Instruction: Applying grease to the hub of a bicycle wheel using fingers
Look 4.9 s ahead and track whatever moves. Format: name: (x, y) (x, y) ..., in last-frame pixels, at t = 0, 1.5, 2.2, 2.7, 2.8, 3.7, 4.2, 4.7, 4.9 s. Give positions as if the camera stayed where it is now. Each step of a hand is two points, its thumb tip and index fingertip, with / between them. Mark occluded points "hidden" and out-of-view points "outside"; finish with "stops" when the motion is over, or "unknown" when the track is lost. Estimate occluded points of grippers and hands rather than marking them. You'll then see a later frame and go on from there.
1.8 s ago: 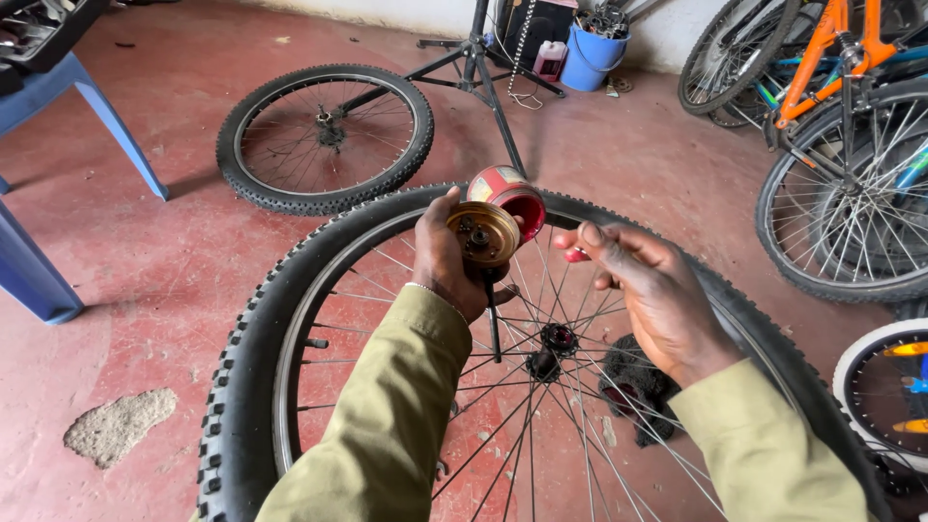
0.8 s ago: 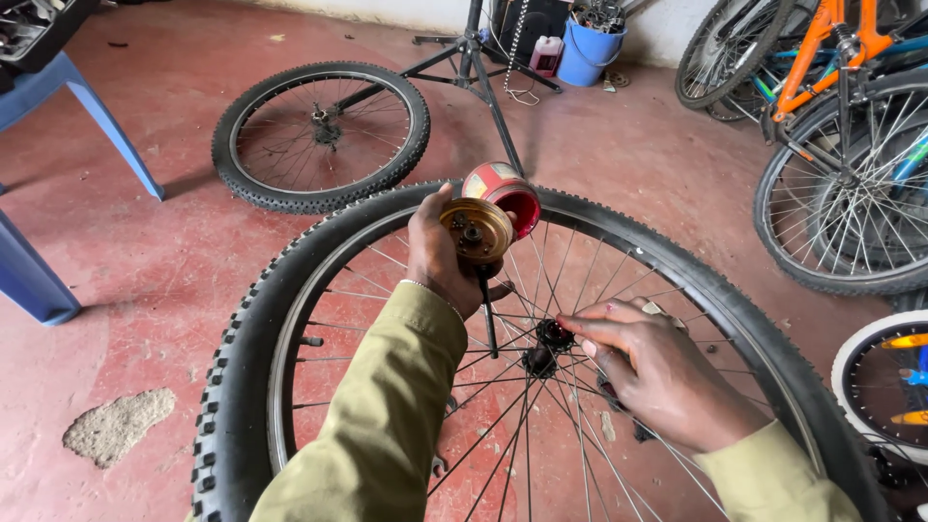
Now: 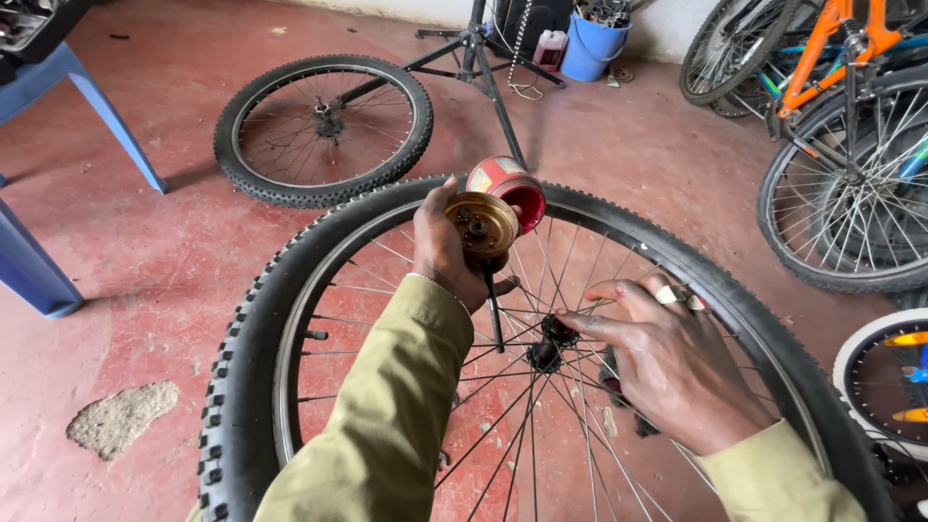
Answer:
gold lid holding ball bearings: (480, 225) (482, 229) (473, 237) (475, 235) (475, 235) (503, 230) stops
left hand: (453, 184)/(497, 200) (462, 187)/(492, 213) (451, 201)/(474, 223) (452, 202)/(477, 226) (451, 201)/(477, 225) (498, 181)/(531, 218) (501, 179)/(537, 213) (497, 184)/(534, 215) (502, 186)/(534, 220)
right hand: (633, 349)/(558, 322) (575, 273)/(562, 251) (542, 242)/(519, 246) (547, 249)/(527, 248) (553, 251)/(534, 245) (534, 263)/(496, 241) (521, 261)/(496, 246) (521, 255)/(502, 241) (522, 262)/(501, 252)

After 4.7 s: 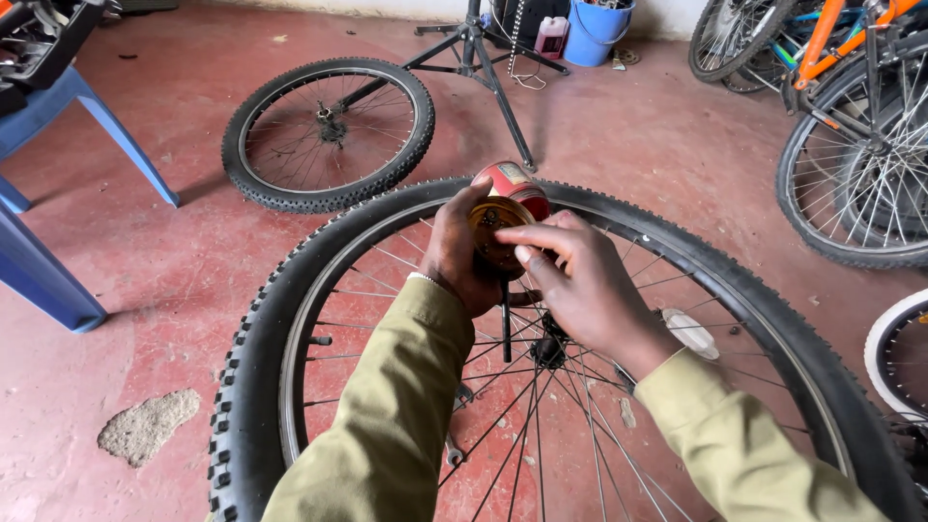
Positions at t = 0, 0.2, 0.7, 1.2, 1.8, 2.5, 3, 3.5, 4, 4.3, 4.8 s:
gold lid holding ball bearings: (499, 231) (498, 228) (498, 233) (497, 227) (497, 229) (498, 230) (495, 228) (494, 228) (490, 230) (481, 231) (477, 231)
left hand: (491, 179)/(532, 208) (494, 181)/(530, 214) (491, 183)/(519, 219) (484, 177)/(516, 203) (481, 181)/(513, 207) (481, 182)/(521, 210) (481, 179)/(516, 206) (483, 182)/(518, 213) (474, 186)/(505, 210) (465, 189)/(486, 221) (455, 189)/(482, 218)
right hand: (516, 251)/(497, 237) (518, 258)/(497, 248) (542, 236)/(534, 228) (610, 321)/(582, 304) (590, 347)/(570, 319) (629, 378)/(556, 329) (641, 358)/(574, 330) (635, 333)/(586, 321) (622, 337)/(574, 336) (597, 286)/(567, 260) (558, 247)/(539, 237)

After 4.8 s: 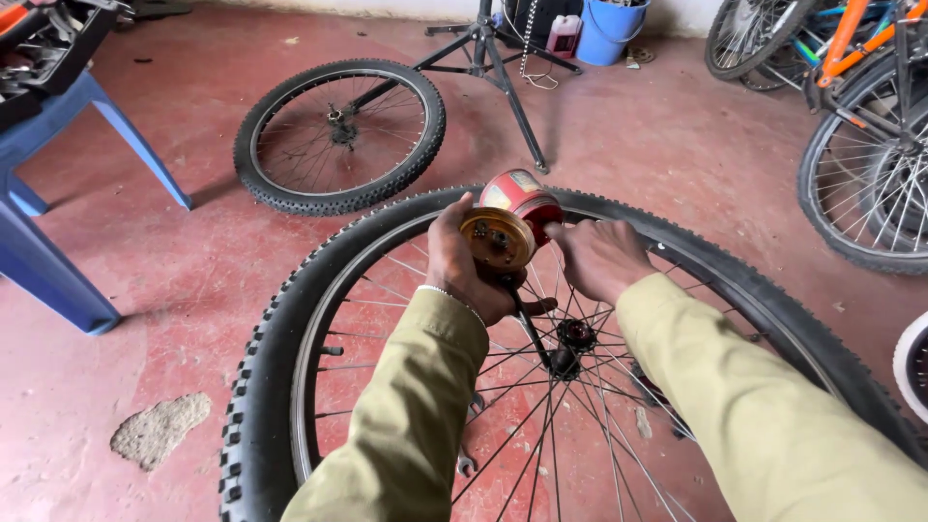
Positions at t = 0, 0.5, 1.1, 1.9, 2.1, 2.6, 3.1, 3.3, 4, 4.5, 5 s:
left hand: (472, 197)/(500, 228) (477, 193)/(515, 226) (479, 203)/(527, 224) (479, 205)/(524, 235) stops
right hand: (577, 256)/(556, 244) (587, 255)/(572, 233) (625, 358)/(590, 321) (620, 358)/(578, 329) (618, 354)/(577, 325) (619, 357)/(576, 335) (644, 351)/(600, 345) (645, 344)/(605, 344) (638, 333)/(591, 328) (659, 342)/(592, 337) (664, 353)/(589, 343)

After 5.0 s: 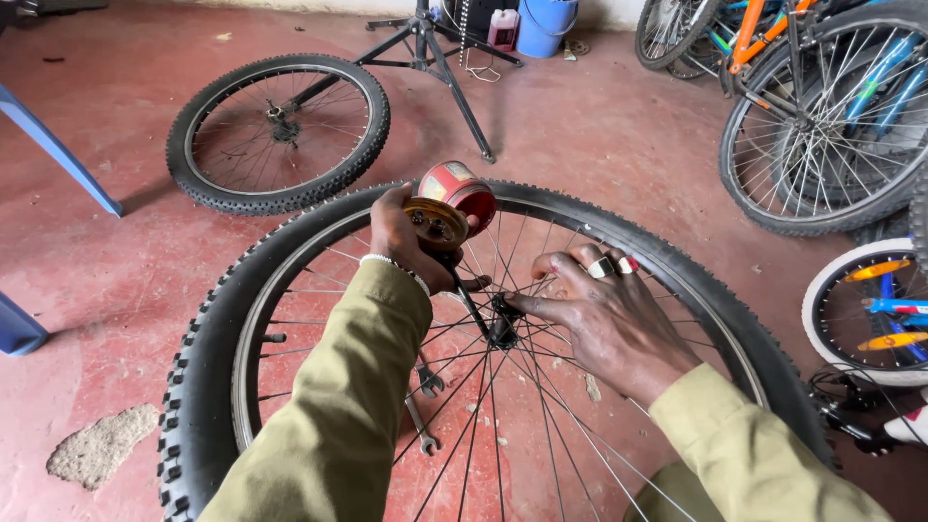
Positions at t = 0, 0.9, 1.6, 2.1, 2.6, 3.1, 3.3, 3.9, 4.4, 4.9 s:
bicycle wheel with black hub and knobby tire: (503, 322) (503, 322) (503, 322) (503, 322) (503, 322) (503, 322) (503, 322) (503, 322) (503, 322) (508, 359)
red grease jar: (458, 196) (458, 196) (458, 196) (458, 196) (458, 196) (458, 196) (458, 196) (472, 164) (778, 242) (728, 301)
gold lid holding ball bearings: (432, 225) (433, 227) (433, 227) (432, 232) (428, 233) (386, 216) (388, 225) (374, 217) (263, 195) (215, 258)
black axle rod: (470, 306) (472, 307) (472, 308) (469, 312) (467, 308) (447, 276) (445, 276) (426, 279) hidden hidden
left hand: (413, 189)/(457, 219) (412, 192)/(452, 220) (410, 194)/(454, 222) (412, 200)/(455, 229) (410, 195)/(447, 223) (361, 184)/(406, 207) (358, 194)/(411, 207) (343, 176)/(406, 198) (227, 143)/(301, 192) (176, 226)/(195, 245)
right hand: (587, 313)/(522, 311) (542, 322)/(508, 299) (517, 335)/(508, 296) (530, 335)/(505, 315) (527, 313)/(516, 288) (546, 285)/(556, 268) (541, 251)/(560, 257) (464, 149)/(525, 145) (801, 212)/(785, 221) (746, 261)/(729, 282)

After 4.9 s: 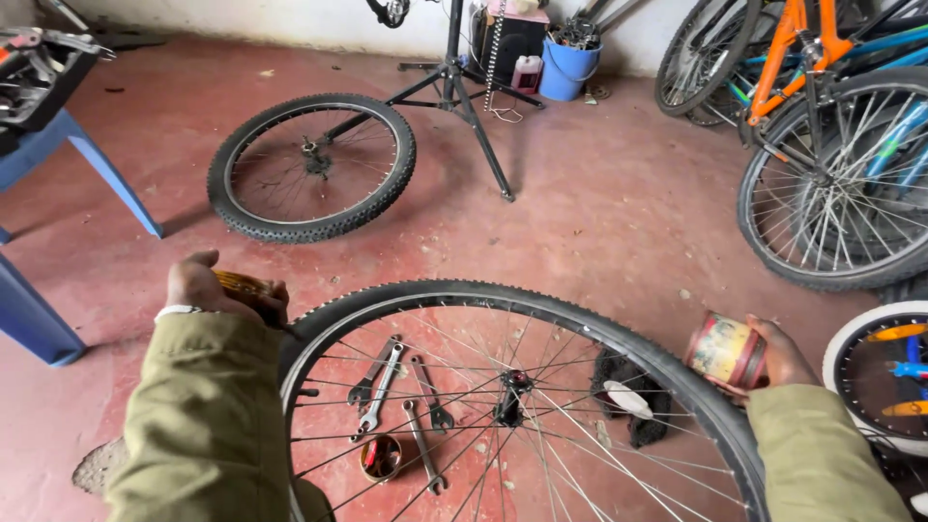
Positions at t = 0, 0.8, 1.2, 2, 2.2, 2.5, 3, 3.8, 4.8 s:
bicycle wheel with black hub and knobby tire: (510, 399) (516, 385) (518, 379) (531, 311) (544, 304) (537, 307) (524, 335) (507, 382) (490, 459)
red grease jar: (728, 352) (738, 328) (746, 323) (856, 272) (855, 306) (825, 331) (794, 334) (758, 363) (544, 375)
gold lid holding ball bearings: (244, 287) (411, 285) (448, 302) (483, 213) (490, 250) (486, 262) (462, 309) (281, 164) (464, 384)
black axle rod: hidden (370, 371) (411, 382) (452, 293) (455, 324) (450, 330) (408, 371) (195, 254) (331, 376)
left hand: (213, 258)/(227, 274) (409, 264)/(412, 279) (440, 283)/(448, 289) (468, 202)/(484, 208) (480, 226)/(488, 238) (487, 239)/(497, 248) (465, 281)/(470, 299) (292, 157)/(299, 166) (469, 397)/(462, 389)
right hand: (749, 312)/(733, 331) (772, 291)/(761, 313) (781, 288)/(767, 307) (917, 262)/(867, 253) (887, 301)/(857, 297) (867, 342)/(824, 337) (832, 344)/(792, 344) (811, 360)/(757, 345) (533, 345)/(556, 374)

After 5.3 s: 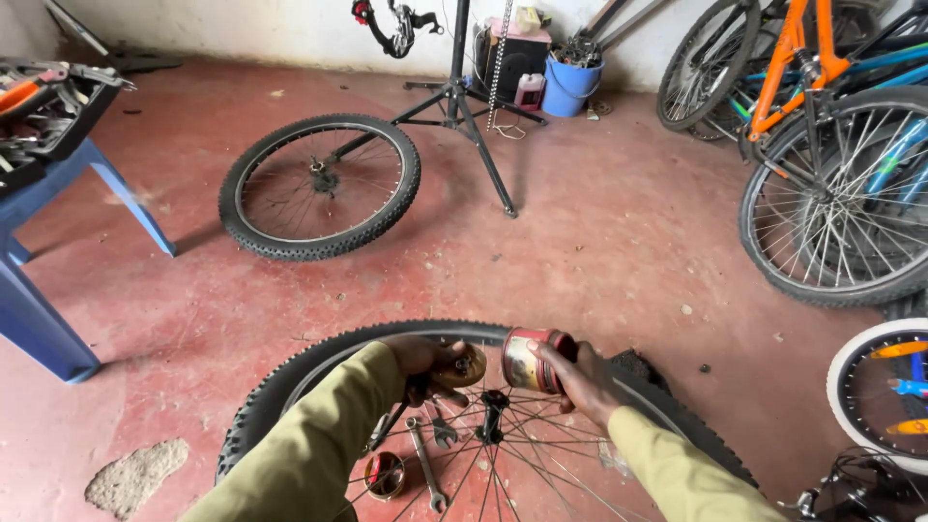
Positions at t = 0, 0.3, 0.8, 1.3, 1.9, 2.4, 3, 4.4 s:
bicycle wheel with black hub and knobby tire: (492, 416) (495, 397) (516, 390) stops
red grease jar: (536, 361) (584, 328) (597, 291) (571, 281) (572, 275) (564, 270) stops
gold lid holding ball bearings: (458, 364) (457, 337) (480, 333) (482, 328) (483, 330) (481, 328) (482, 302) (486, 309)
black axle rod: (389, 425) (381, 411) hidden hidden hidden hidden (460, 392) (482, 391)
left hand: (467, 350)/(463, 362) (482, 309)/(472, 334) (485, 304)/(483, 322) (486, 299)/(485, 317) (486, 302)/(484, 322) (483, 297)/(480, 320) (477, 267)/(487, 298) (429, 256)/(510, 277)
right hand: (523, 341)/(555, 355) (577, 316)/(615, 331) (572, 285)/(641, 262) (550, 323)/(601, 247) (563, 316)/(591, 311) (566, 313)/(602, 266) (514, 307)/(546, 282) (507, 309)/(483, 294)

